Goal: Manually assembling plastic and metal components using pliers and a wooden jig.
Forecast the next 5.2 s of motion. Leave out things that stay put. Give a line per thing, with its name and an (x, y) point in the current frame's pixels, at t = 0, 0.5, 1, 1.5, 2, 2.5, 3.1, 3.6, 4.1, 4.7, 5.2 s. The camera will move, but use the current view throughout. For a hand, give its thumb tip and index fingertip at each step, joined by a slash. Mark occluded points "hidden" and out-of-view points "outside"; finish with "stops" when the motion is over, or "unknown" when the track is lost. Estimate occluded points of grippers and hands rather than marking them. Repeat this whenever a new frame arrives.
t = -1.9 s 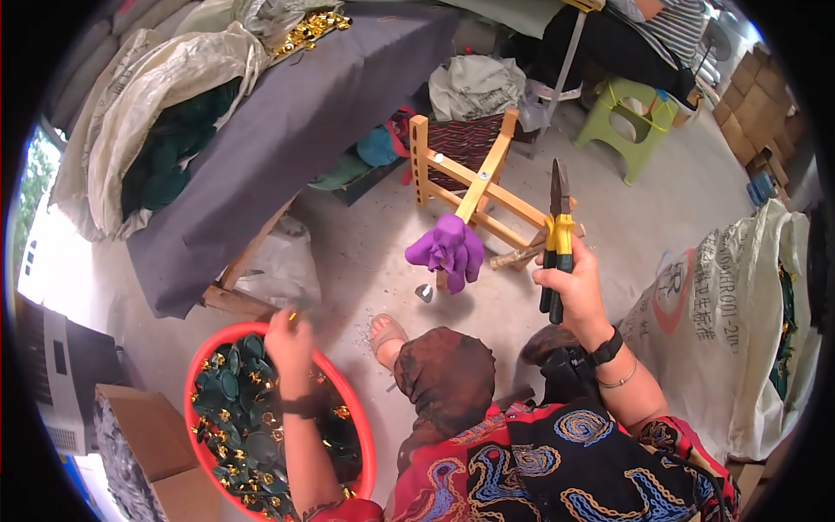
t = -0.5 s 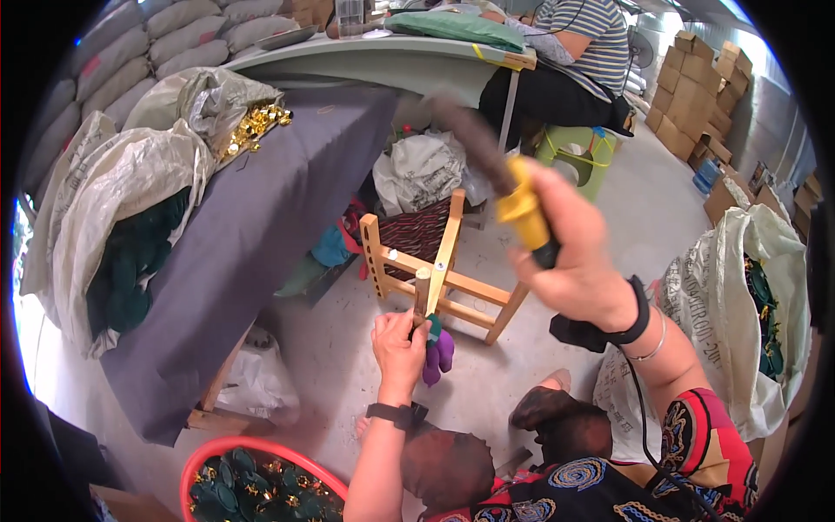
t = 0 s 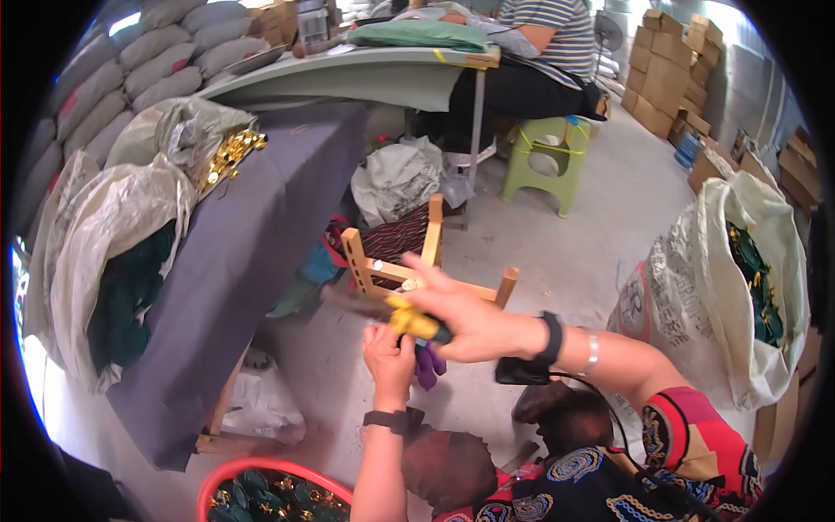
pliers with yellow and dark green handles: (403, 316) (498, 302) (497, 324) (495, 347) (486, 351) (504, 329) (477, 294) (406, 323) (515, 194) (417, 299) (472, 323)
short wooden stick: (408, 292) (493, 330) (484, 354) (475, 379) (478, 380) (489, 361) (466, 302) (436, 302) (415, 302) hidden hidden
green plastic disc with gold clip: (419, 342) (532, 273) hidden hidden hidden hidden hidden hidden hidden hidden hidden
green plastic disc with gold clip: hidden hidden hidden hidden hidden (258, 438) (416, 330) (422, 327) (427, 325) (419, 333) (751, 251)
left hand: (412, 335)/(407, 324) (537, 294)/(529, 244) (600, 326)/(612, 275) (275, 519)/(259, 516) (275, 501)/(270, 505) (267, 446)/(256, 439) (419, 339)/(408, 308) (417, 339)/(408, 321) (423, 330)/(416, 328) (419, 336)/(415, 323) (737, 257)/(739, 207)
right hand: (432, 336)/(404, 297) (485, 351)/(493, 311) (526, 345)/(519, 318) (497, 391)/(482, 355) (485, 398)/(478, 362) (496, 381)/(491, 341) (475, 343)/(466, 294) (432, 345)/(409, 310) (505, 256)/(490, 196) (436, 346)/(413, 303) (539, 348)/(514, 344)

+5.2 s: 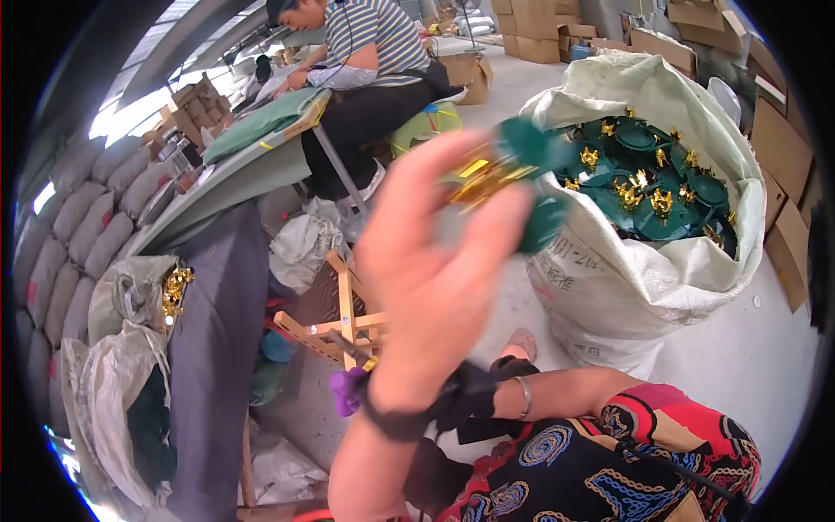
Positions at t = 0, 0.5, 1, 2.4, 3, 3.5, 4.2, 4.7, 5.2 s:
pliers with yellow and dark green handles: (364, 361) (382, 352) (375, 372) (311, 383) (321, 329) (341, 349) (361, 363) (375, 372) (376, 376)
short wooden stick: hidden (381, 380) (375, 402) (308, 362) (342, 348) (358, 330) (369, 373) (376, 402) (378, 405)
green plastic disc with gold clip: hidden hidden hidden (355, 386) (348, 374) (318, 395) hidden hidden hidden
left hand: (492, 209)/(461, 151) (316, 429)/(287, 415) outside (355, 379)/(339, 370) (350, 374)/(338, 366) (321, 394)/(311, 385) (447, 238)/(412, 176) outside outside
right hand: (430, 357)/(418, 360) (390, 389)/(370, 361) (394, 406)/(372, 380) (340, 387)/(306, 371) (354, 352)/(312, 330) (359, 380)/(341, 345) (381, 399)/(375, 384) (398, 405)/(374, 379) (396, 411)/(377, 386)

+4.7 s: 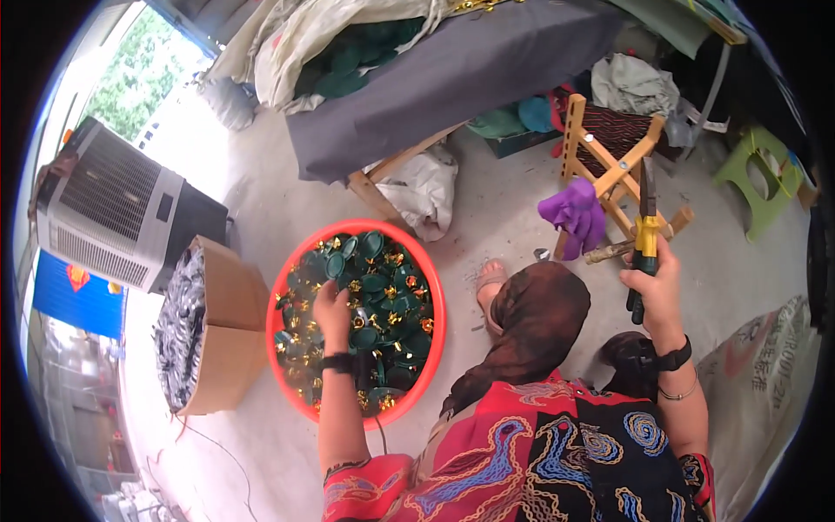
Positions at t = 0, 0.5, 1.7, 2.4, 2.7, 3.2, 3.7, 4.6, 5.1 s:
pliers with yellow and dark green handles: (646, 235) (642, 238) (590, 176) (641, 179) (587, 176) (646, 256) (670, 252) (622, 239) (617, 233)
short wooden stick: (616, 249) (612, 252) (613, 159) (600, 188) (605, 168) hidden hidden hidden hidden
green plastic disc with gold clip: hidden hidden (579, 207) (591, 214) (649, 218) (797, 246) hidden hidden hidden
left hand: (349, 288)/(338, 277) (339, 313)/(332, 315) (577, 208)/(586, 194) (593, 198)/(591, 189) (591, 207)/(592, 200) (796, 229)/(802, 220) (689, 220)/(690, 170) (367, 278)/(358, 271) (315, 135)/(258, 70)
right hand: (627, 276)/(635, 237) (618, 276)/(628, 243) (600, 204)/(594, 163) (652, 199)/(648, 153) (599, 208)/(597, 167) (624, 255)/(641, 240) (641, 270)/(653, 239) (599, 277)/(616, 250) (597, 267)/(611, 249)

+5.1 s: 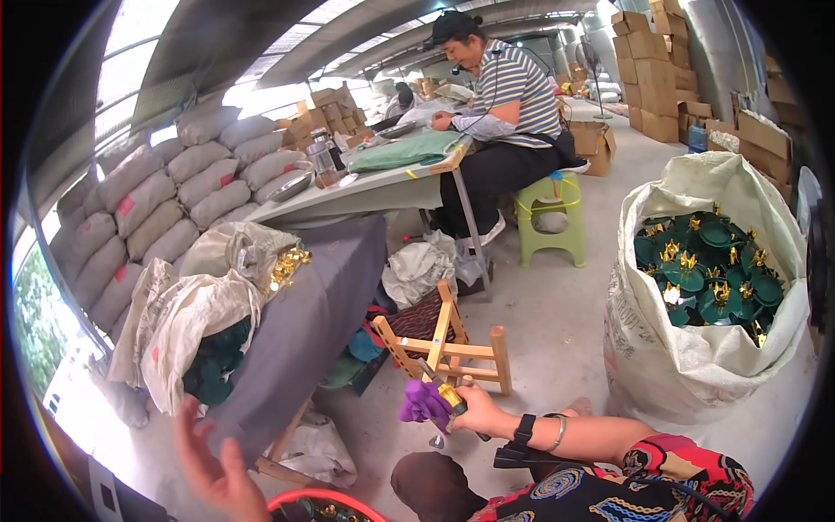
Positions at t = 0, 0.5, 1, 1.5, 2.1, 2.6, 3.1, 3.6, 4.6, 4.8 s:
pliers with yellow and dark green handles: (447, 393) (448, 388) (452, 401) (464, 383) (460, 401) (437, 393) (456, 382) (461, 383) stops
right hand: (452, 423)/(453, 405) (452, 423)/(456, 403) (452, 431)/(455, 404) (461, 414)/(457, 390) (467, 434)/(458, 414) (443, 422)/(441, 403) (461, 411)/(462, 395) (463, 411)/(465, 393) (472, 410)/(471, 397) (471, 412)/(469, 398)

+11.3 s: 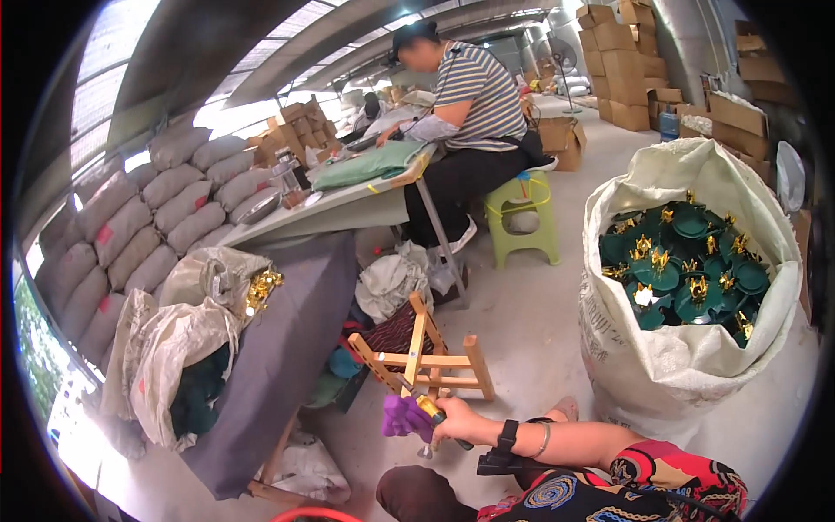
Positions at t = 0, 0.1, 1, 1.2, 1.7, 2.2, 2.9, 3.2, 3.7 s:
pliers with yellow and dark green handles: (425, 405) (427, 400) (429, 383) (429, 392) (441, 396) (440, 373) (377, 379) (371, 397) (402, 351)
short wooden stick: hidden hidden (430, 417) (428, 423) (434, 422) (427, 399) (384, 361) (374, 381) (401, 374)
green plastic disc with gold clip: hidden hidden hidden hidden hidden (346, 449) (400, 399) (405, 397) (413, 394)
right hand: (432, 437)/(430, 421) (433, 433)/(430, 418) (431, 411)/(423, 392) (438, 420)/(430, 403) (445, 428)/(440, 404) (438, 411)/(435, 385) (394, 395)/(376, 372) (393, 406)/(369, 384) (420, 371)/(399, 346)

